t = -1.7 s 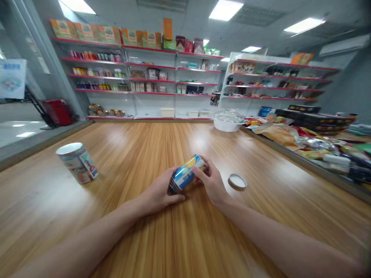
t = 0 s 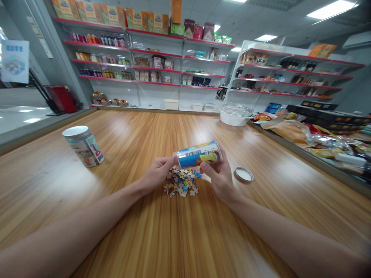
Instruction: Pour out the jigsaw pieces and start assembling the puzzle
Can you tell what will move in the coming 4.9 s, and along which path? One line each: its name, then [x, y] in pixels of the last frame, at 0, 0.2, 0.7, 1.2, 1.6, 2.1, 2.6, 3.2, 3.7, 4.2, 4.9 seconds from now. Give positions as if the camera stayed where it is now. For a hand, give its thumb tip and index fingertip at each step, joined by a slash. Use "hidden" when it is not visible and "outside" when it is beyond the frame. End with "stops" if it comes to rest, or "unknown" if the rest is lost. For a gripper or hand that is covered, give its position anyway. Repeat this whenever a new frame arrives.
clear plastic puzzle jar: [198, 155] [196, 155] [193, 163] [195, 163] [196, 157] [191, 159] [193, 165] [189, 171] stops
cartoon picture sheet: [199, 155] [197, 155] [195, 163] [197, 163] [197, 157] [192, 159] [194, 165] [191, 171] stops
left hand: [180, 156]/[187, 167] [174, 150]/[182, 156] [183, 167]/[185, 163] [179, 165]/[187, 160] [174, 157]/[180, 150] [178, 161]/[183, 158] [180, 169]/[186, 170] [179, 173]/[183, 176] [181, 171]/[184, 175] stops
right hand: [202, 162]/[209, 145] [206, 156]/[209, 145] [208, 152]/[206, 166] [211, 149]/[205, 167] [212, 153]/[203, 155] [194, 169]/[196, 152] [187, 174]/[192, 159] [185, 180]/[190, 167] [184, 181]/[190, 166] [185, 182]/[189, 163] [187, 176]/[190, 163]

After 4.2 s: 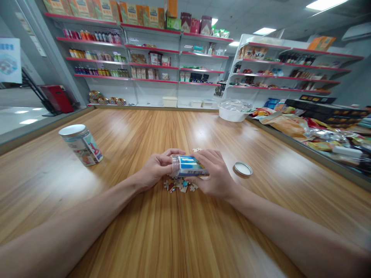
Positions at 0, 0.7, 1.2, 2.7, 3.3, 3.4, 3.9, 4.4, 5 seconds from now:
clear plastic puzzle jar: [190, 166] [191, 165] [190, 164] [193, 161] [169, 140] [160, 137] [162, 141] [173, 148] [182, 147]
cartoon picture sheet: [192, 166] [192, 165] [192, 164] [194, 161] [170, 140] [161, 137] [164, 141] [173, 148] [180, 147]
left hand: [181, 167]/[185, 169] [181, 165]/[183, 169] [174, 168]/[180, 170] [179, 160]/[189, 165] [161, 142]/[164, 142] [154, 137]/[156, 140] [155, 137]/[156, 141] [177, 159]/[162, 136] [180, 159]/[166, 136]
right hand: [184, 178]/[188, 160] [186, 172]/[189, 159] [186, 173]/[190, 161] [189, 166]/[187, 152] [210, 148]/[204, 141] [208, 153]/[205, 147] [187, 162]/[179, 155] [185, 170]/[188, 144] [194, 157]/[196, 148]

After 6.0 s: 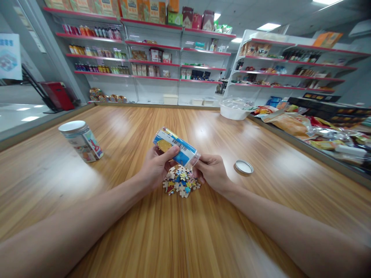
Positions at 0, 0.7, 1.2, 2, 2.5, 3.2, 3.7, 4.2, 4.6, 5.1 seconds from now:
clear plastic puzzle jar: [176, 148] [179, 149] [175, 148] [146, 139] [152, 140] [151, 138] [140, 137] [122, 136] stops
cartoon picture sheet: [175, 148] [178, 149] [176, 148] [190, 152] [194, 150] [196, 153] [195, 152] [195, 151] [191, 148] [185, 160]
left hand: [180, 147]/[177, 146] [182, 152]/[179, 148] [182, 152]/[178, 148] [146, 133]/[149, 137] [163, 139]/[158, 134] [146, 128]/[141, 135] [156, 132]/[132, 122] [139, 133]/[115, 116] [180, 159]/[177, 134] [176, 159]/[190, 155]
right hand: [189, 158]/[190, 169] [190, 158]/[192, 172] [188, 165]/[185, 171] [202, 157]/[202, 164] [209, 152]/[208, 155] [211, 151]/[212, 154] [211, 150]/[214, 154] [211, 149]/[213, 151] [212, 155]/[212, 155] [199, 153]/[189, 155]

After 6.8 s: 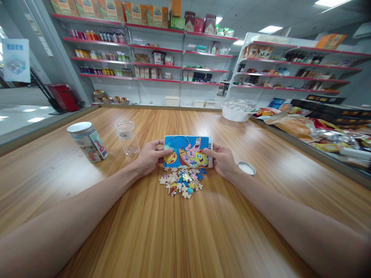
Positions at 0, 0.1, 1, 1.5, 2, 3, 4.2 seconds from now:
left hand: [174, 151]/[170, 145] [174, 150]/[170, 145] [173, 149]/[171, 146] [174, 153]/[173, 155] [173, 148]/[172, 155] [171, 145]/[168, 149] [167, 155]/[170, 156]

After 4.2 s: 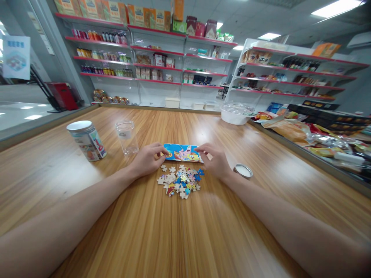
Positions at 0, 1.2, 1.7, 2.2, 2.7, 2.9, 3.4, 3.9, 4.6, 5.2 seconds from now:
pile of jigsaw pieces: [181, 181] [181, 188] [183, 197] [182, 198] [182, 197] [182, 198] [181, 201] [180, 201] [179, 202] [181, 204]
left hand: [166, 156]/[169, 157] [180, 205]/[186, 173] [177, 183]/[179, 183] [174, 179]/[175, 184] [174, 187]/[177, 184] [178, 194]/[181, 186] [179, 200]/[179, 193] [175, 171]/[174, 174] [172, 180]/[178, 183] [170, 184]/[180, 186]
right hand: [200, 153]/[193, 151] [181, 199]/[177, 169] [187, 181]/[181, 176] [187, 177]/[185, 182] [184, 188]/[182, 185] [184, 189]/[182, 188] [186, 179]/[188, 182] [189, 176]/[185, 174] [184, 193]/[180, 196] [185, 192]/[182, 195]

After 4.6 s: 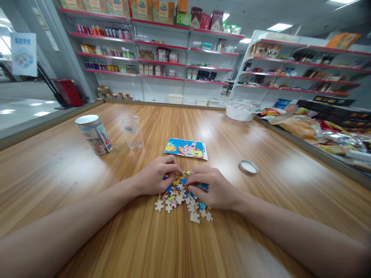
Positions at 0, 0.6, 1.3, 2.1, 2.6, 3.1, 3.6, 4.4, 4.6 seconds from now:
left hand: [177, 174]/[182, 177] [175, 178]/[184, 180] [179, 181]/[185, 173] [179, 181]/[182, 177] [180, 183]/[177, 180] [173, 178]/[178, 177] [172, 183]/[171, 182] [174, 189]/[176, 183] [175, 205]/[179, 191]
right hand: [189, 187]/[185, 190] [189, 186]/[187, 189] [190, 183]/[187, 185] [188, 185]/[186, 186] [189, 186]/[190, 188] [191, 187]/[192, 188] [191, 190]/[194, 188] [184, 195]/[183, 194] [183, 200]/[183, 194]

